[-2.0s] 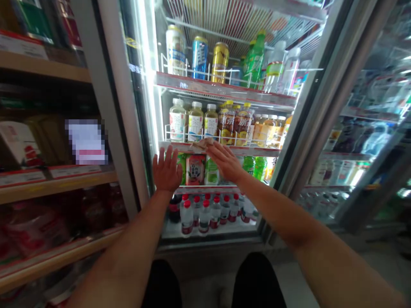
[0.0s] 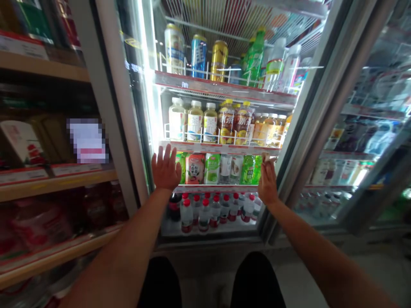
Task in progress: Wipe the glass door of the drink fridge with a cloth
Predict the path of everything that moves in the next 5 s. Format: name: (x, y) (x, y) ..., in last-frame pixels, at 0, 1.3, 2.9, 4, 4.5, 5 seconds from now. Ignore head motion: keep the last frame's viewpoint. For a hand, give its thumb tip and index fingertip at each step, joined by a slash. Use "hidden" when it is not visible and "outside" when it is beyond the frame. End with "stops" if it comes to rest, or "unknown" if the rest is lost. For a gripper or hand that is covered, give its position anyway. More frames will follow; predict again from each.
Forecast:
beige cleaning cloth: (266, 160) (195, 173) (242, 187) (282, 181) (277, 168) (247, 172)
right hand: (262, 176)/(263, 165) (202, 188)/(190, 178) (245, 200)/(240, 187) (272, 188)/(279, 177) (269, 177)/(270, 165) (250, 182)/(245, 171)

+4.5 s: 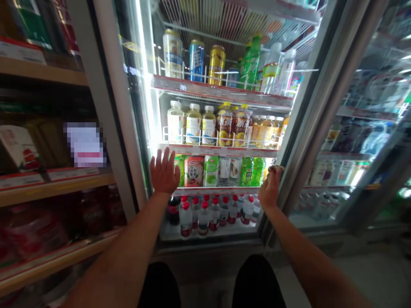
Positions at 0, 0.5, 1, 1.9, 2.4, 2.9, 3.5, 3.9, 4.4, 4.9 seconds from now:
beige cleaning cloth: (275, 169) (246, 174) (226, 175) (201, 179) (193, 174) (195, 168) (202, 172) (205, 164) (209, 158) (219, 157)
right hand: (269, 179)/(269, 167) (250, 185)/(244, 174) (234, 184)/(224, 176) (212, 187)/(200, 180) (203, 185)/(191, 177) (202, 181)/(191, 173) (212, 181)/(200, 173) (217, 172)/(205, 163) (217, 168)/(206, 159) (227, 168)/(217, 159)

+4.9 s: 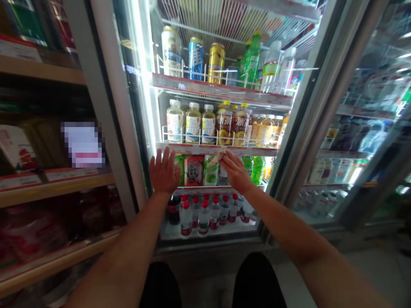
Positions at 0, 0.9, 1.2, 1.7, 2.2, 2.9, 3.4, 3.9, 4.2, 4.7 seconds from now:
beige cleaning cloth: (219, 157) (254, 147) (262, 145) (272, 133) (284, 118) (268, 118) (240, 114) (218, 112) (202, 127) (204, 134)
left hand: (178, 165)/(175, 150) (178, 165)/(174, 150) (178, 165)/(174, 150) (178, 165)/(175, 150) (178, 165)/(175, 150) (178, 165)/(174, 150) (178, 165)/(175, 150) (178, 165)/(175, 150) (186, 162)/(177, 146) (207, 150)/(210, 133)
right hand: (228, 167)/(217, 158) (253, 161)/(249, 149) (261, 157)/(259, 144) (271, 146)/(266, 134) (280, 133)/(275, 120) (266, 129)/(262, 115) (241, 128)/(234, 113) (219, 132)/(211, 116) (194, 145)/(196, 129) (250, 134)/(254, 118)

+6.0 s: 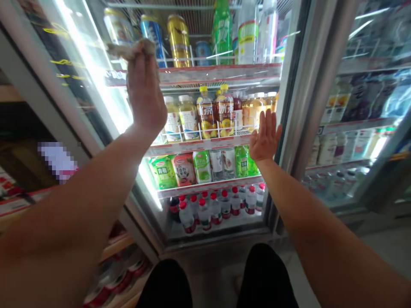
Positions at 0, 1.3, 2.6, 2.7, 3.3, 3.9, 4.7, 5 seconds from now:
beige cleaning cloth: (135, 50) (225, 60) (217, 43) (215, 51) (192, 69) (126, 39) (90, 49) (71, 53)
left hand: (154, 78)/(148, 53) (224, 89)/(237, 79) (220, 85)/(232, 71) (217, 89)/(229, 75) (191, 93)/(200, 74) (157, 77)/(150, 51) (141, 93)/(126, 64) (118, 87)/(101, 62)

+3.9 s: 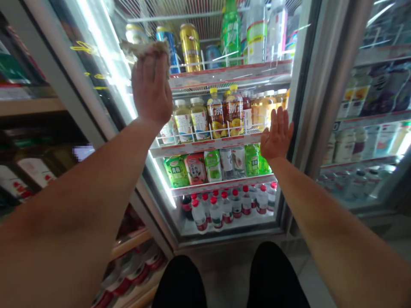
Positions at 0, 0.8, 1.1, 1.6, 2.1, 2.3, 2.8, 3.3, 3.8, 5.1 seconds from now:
beige cleaning cloth: (148, 50) (120, 61) (105, 66) (121, 89) (161, 111) (162, 110) (209, 132) (234, 132) (226, 140) (146, 154)
left hand: (173, 82)/(167, 58) (160, 97)/(147, 73) (141, 93)/(127, 72) (148, 113)/(142, 92) (173, 129)/(174, 115) (178, 132)/(181, 116) (206, 148)/(217, 138) (231, 152)/(242, 143) (218, 157)/(231, 152) (161, 165)/(161, 152)

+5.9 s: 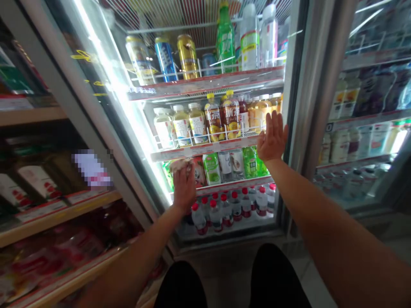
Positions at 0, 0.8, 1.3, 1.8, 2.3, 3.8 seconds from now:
beige cleaning cloth: (181, 165) (228, 161) (248, 149) (247, 165) (219, 189) (152, 202)
left hand: (191, 177)/(191, 161) (224, 176)/(234, 164) (244, 166)/(254, 157) (240, 181)/(249, 175) (212, 200)/(220, 198) (169, 209)/(166, 195)

